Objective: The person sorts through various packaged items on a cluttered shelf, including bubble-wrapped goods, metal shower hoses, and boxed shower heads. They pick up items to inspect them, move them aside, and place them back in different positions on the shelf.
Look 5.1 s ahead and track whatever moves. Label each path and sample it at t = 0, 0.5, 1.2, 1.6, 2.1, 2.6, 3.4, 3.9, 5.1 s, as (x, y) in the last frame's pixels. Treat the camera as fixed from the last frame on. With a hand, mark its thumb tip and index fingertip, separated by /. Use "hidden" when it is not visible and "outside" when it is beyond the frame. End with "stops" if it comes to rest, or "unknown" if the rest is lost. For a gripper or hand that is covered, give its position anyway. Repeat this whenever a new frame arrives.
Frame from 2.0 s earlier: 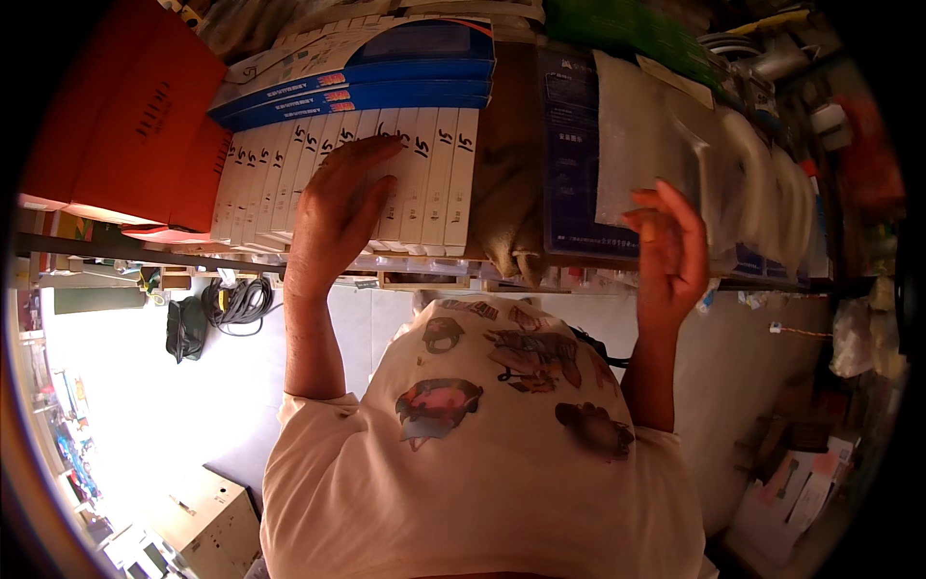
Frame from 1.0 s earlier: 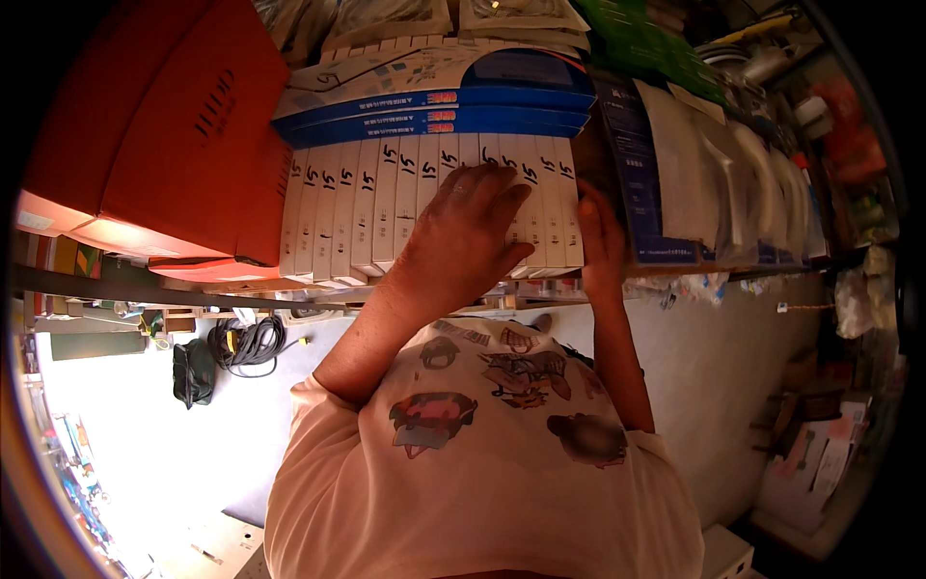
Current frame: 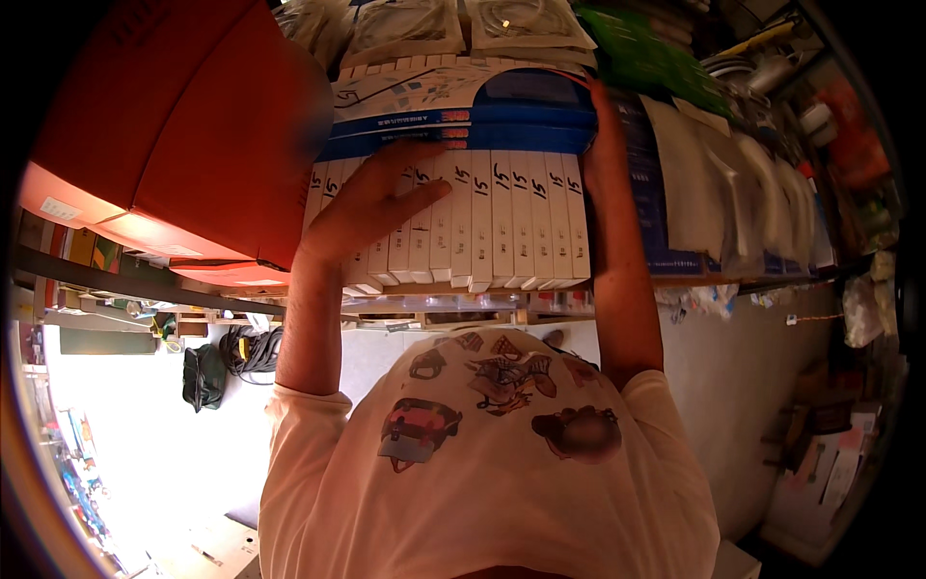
left hand: (442, 189)/(442, 153) (431, 169)/(437, 151) (418, 159)/(431, 147) (425, 172)/(431, 150) (402, 211)/(400, 170) (404, 210)/(401, 168) (393, 207)/(399, 170) (389, 201)/(395, 170) (407, 218)/(410, 177)
right hand: (601, 84)/(579, 76) (595, 92)/(579, 82) (598, 94)/(579, 82) (612, 98)/(578, 79) (605, 101)/(575, 82) (628, 106)/(583, 84) (613, 107)/(572, 93) (601, 108)/(572, 96) (626, 109)/(591, 93)

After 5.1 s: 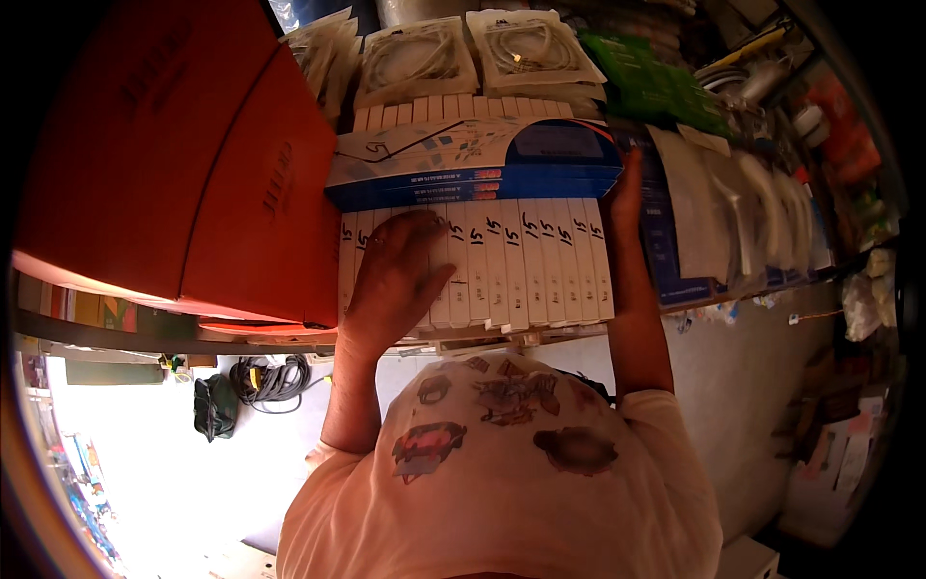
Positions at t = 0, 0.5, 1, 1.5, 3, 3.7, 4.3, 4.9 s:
metal shower hose in white pouch: (415, 61) (415, 61) (415, 61) (405, 59) (445, 15) (496, 139) (511, 174) (520, 197)
left hand: (441, 269)/(443, 230) (443, 271)/(441, 232) (447, 272)/(445, 232) (444, 271)/(440, 231) (445, 267)/(441, 229) (439, 225)/(462, 181) (475, 228)/(477, 197) (481, 245)/(481, 211)
right hand: (639, 147)/(604, 129) (653, 81)/(630, 61) (479, 56)/(481, 63) (454, 69)/(460, 73) outside (684, 108)/(635, 67) (655, 259)/(649, 204) (615, 274)/(620, 231)

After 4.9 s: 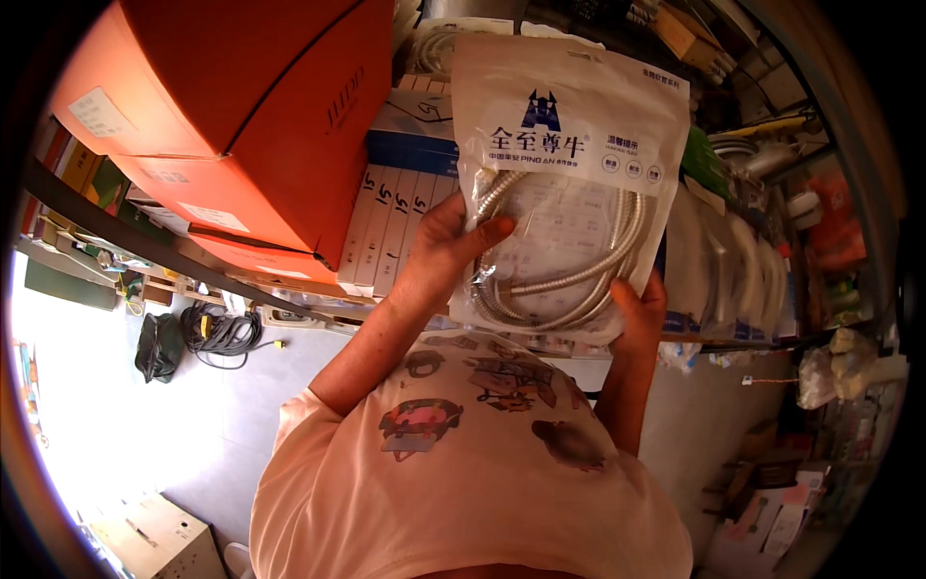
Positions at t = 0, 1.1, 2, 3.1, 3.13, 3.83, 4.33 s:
metal shower hose in white pouch: (561, 188) (558, 180) (561, 182) (557, 183) (557, 183) (592, 90) (467, 21)
left hand: (510, 224)/(513, 195) (488, 208)/(507, 198) (487, 211)/(505, 198) (479, 205)/(497, 194) (479, 205)/(497, 195) (483, 204)/(519, 208) (501, 214)/(528, 216)
right hand: (612, 284)/(622, 249) (607, 285)/(610, 249) (604, 287)/(608, 255) (586, 296)/(597, 259) (587, 295)/(598, 259) (670, 123)/(649, 107) (526, 14)/(522, 15)

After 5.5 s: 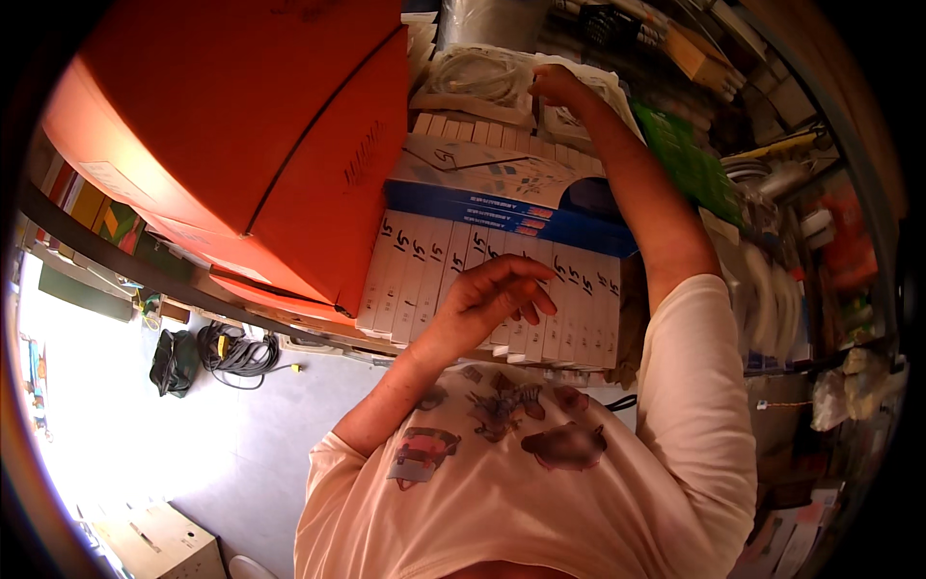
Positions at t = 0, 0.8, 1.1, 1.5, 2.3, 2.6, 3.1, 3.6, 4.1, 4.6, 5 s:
metal shower hose in white pouch: (475, 81) (496, 86) stops
metal shower hose with brass fitting in white pouch: (593, 98) (593, 98) (605, 119) (607, 115) (699, 143) (630, 201) (589, 229) (597, 236) (590, 247) (608, 263) (609, 260)
left hand: (528, 285)/(550, 277) (528, 285)/(548, 278) (524, 283)/(543, 276) (525, 282)/(544, 275) (517, 279)/(539, 260) (509, 289)/(527, 242) (519, 291)/(525, 259) (518, 291)/(528, 259) (527, 296)/(531, 268) (535, 310)/(541, 280) (534, 310)/(541, 283)
right hand: (530, 93)/(534, 71) (639, 141)/(645, 146) (630, 142)/(637, 148) (621, 125)/(619, 134) (702, 140)/(693, 124) (685, 290)/(680, 243) (644, 316)/(646, 277) (694, 241)/(688, 207) (690, 239)/(691, 212) (745, 216)/(741, 195) (739, 200)/(747, 185)

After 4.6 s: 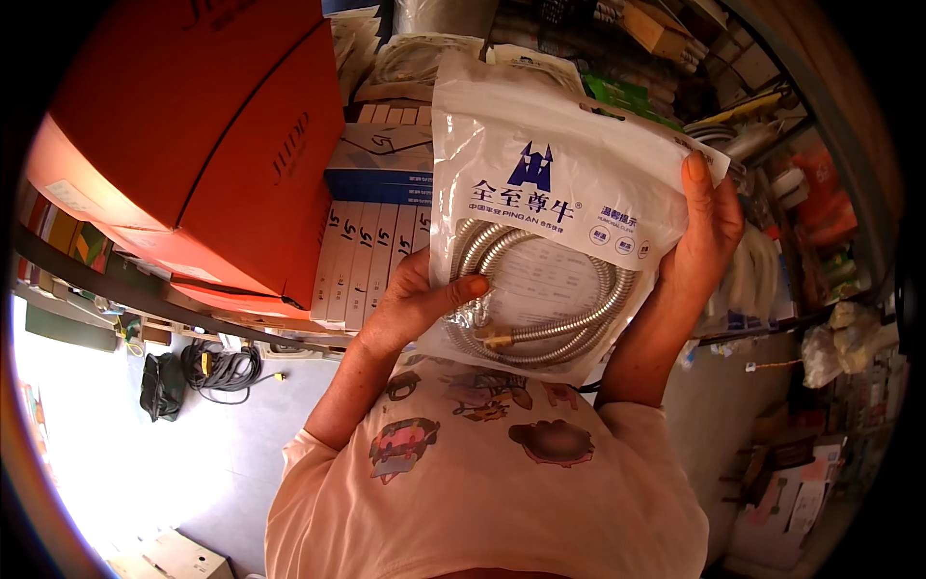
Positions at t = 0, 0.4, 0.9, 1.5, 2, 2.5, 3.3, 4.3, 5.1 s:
metal shower hose with brass fitting in white pouch: (547, 224) (549, 221) (544, 214) (532, 214) (539, 212) (479, 191) (617, 139) (545, 78) (536, 80)
left hand: (483, 283)/(487, 252) (482, 283)/(488, 256) (479, 278)/(482, 246) (469, 272)/(472, 251) (472, 271)/(475, 247) (427, 234)/(425, 226) (392, 231)/(459, 219) (427, 240)/(473, 232) (437, 248)/(478, 241)
right hand: (693, 160)/(689, 141) (685, 145)/(694, 130) (677, 121)/(681, 109) (630, 161)/(629, 138) (632, 154)/(637, 140) (570, 281)/(572, 223) (686, 187)/(676, 158) (578, 99)/(580, 101) (571, 117)/(575, 103)

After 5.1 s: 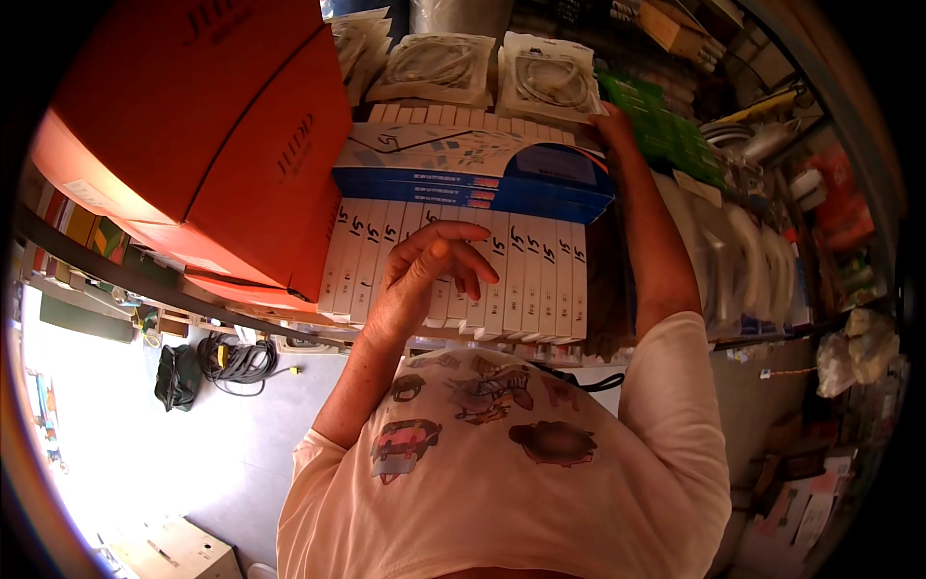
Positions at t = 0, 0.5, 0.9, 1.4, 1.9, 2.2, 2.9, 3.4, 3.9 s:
green plastic package: (666, 130) (666, 130) (666, 130) (674, 132) (670, 134) (664, 130) (662, 133) (676, 117) (702, 127)
right hand: (589, 116)/(593, 102) (616, 111)/(617, 113) (683, 151)/(686, 152) (674, 145)/(675, 148) (672, 148)/(671, 148) (675, 143)/(674, 147) (675, 126)/(668, 132) (710, 128)/(704, 131) (739, 157)/(730, 153)

